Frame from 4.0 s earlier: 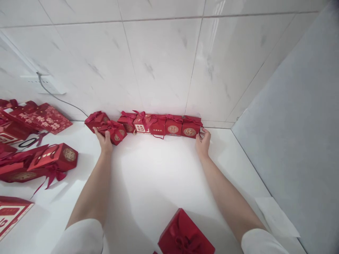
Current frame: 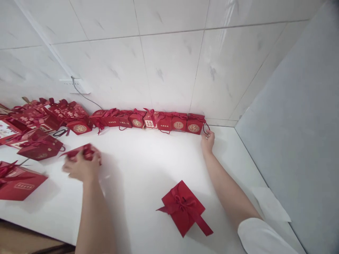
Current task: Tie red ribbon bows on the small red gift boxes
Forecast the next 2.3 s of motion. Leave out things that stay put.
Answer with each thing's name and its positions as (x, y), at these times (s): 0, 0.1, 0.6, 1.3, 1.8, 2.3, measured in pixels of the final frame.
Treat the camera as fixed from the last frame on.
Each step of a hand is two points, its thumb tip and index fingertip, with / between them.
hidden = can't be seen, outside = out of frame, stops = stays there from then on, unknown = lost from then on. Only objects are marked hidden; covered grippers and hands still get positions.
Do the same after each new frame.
red gift box with ribbon bow and gold lettering: (183, 207) (183, 207) (183, 207) (183, 207) (185, 205) (187, 180)
red gift box with white label: (82, 155) (113, 145) (195, 136) (200, 134) (204, 138) (204, 138)
left hand: (105, 149)/(92, 147) (121, 146)/(112, 140) (179, 142)/(177, 130) (166, 164)/(171, 162) (177, 199)/(181, 188) (184, 178)/(186, 178)
right hand: (203, 134)/(206, 131) (203, 134)/(207, 131) (190, 141)/(194, 130) (194, 137)/(197, 126) (200, 205)/(194, 201) (205, 187)/(195, 180)

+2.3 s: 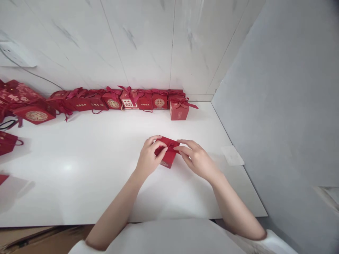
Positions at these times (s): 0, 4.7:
red gift box with ribbon bow and gold lettering: (167, 152) (166, 158)
right hand: (182, 152)/(174, 149) outside

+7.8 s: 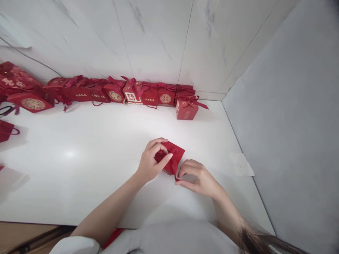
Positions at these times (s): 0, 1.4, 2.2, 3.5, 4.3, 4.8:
red gift box with ribbon bow and gold lettering: (170, 157) (174, 166) (174, 166) (171, 160) (169, 159) (168, 159)
left hand: (168, 154)/(167, 155) (173, 164)/(172, 164) (170, 165)/(171, 165) (166, 159)/(167, 160) (158, 157)/(161, 150) (159, 148)/(162, 146)
right hand: (178, 180)/(179, 179) (178, 158)/(181, 161) (177, 158)/(179, 164) (173, 145)/(173, 156) (181, 155)/(175, 153) (176, 153)/(171, 151)

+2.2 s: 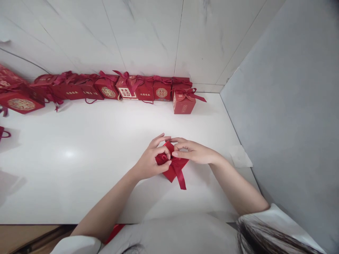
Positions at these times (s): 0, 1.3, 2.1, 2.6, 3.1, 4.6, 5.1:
red gift box with ribbon bow and gold lettering: (172, 162) (168, 156) (166, 156) (165, 156) (164, 155) (170, 159) (168, 156)
left hand: (168, 162)/(168, 161) (164, 156)/(164, 156) (155, 154)/(158, 147) (156, 145)/(159, 143) (156, 144)/(159, 145) (161, 155)/(157, 162) (158, 153)/(154, 160)
right hand: (174, 154)/(176, 161) (170, 142)/(170, 153) (178, 151)/(172, 150) (173, 150)/(168, 148) (172, 153)/(173, 148) (174, 152)/(178, 157) (174, 149)/(180, 155)

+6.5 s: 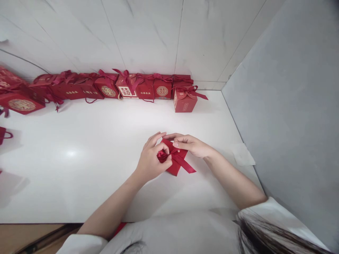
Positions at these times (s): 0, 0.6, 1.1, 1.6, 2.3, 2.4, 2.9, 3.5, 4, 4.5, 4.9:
left hand: (168, 156)/(167, 157) (165, 155)/(166, 155) (166, 156)/(166, 156) (164, 156)/(165, 154) (159, 154)/(155, 159) (159, 153)/(155, 159) (159, 154)/(156, 162) (158, 152)/(151, 160) (171, 152)/(169, 153) (171, 152)/(170, 153) (171, 156)/(170, 157)
right hand: (173, 143)/(174, 152) (173, 149)/(180, 153) (174, 149)/(183, 154) (177, 145)/(176, 152) (177, 152)/(179, 155) (177, 151)/(181, 157) (180, 150)/(186, 155) (179, 152)/(184, 158) (177, 147)/(181, 153) (175, 145)/(179, 151) (176, 147)/(183, 152)

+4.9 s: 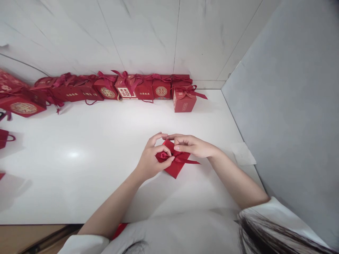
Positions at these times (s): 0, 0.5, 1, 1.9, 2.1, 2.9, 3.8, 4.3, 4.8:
red gift box with ribbon bow and gold lettering: (173, 159) (172, 159) (170, 159) (171, 143) (166, 134) (162, 132) (159, 135) (156, 133) (156, 133)
left hand: (171, 157)/(170, 158) (171, 157)/(169, 157) (162, 171)/(167, 136) (166, 160)/(163, 134) (162, 152)/(154, 127) (152, 138)/(153, 126) (148, 145)/(144, 128) unknown
right hand: (175, 147)/(183, 152) (176, 146)/(180, 151) (197, 156)/(188, 136) (180, 154)/(179, 131) (176, 151)/(175, 128) (174, 136)/(172, 126) (180, 136)/(177, 134) (174, 143)/(172, 128) (173, 145)/(171, 129)

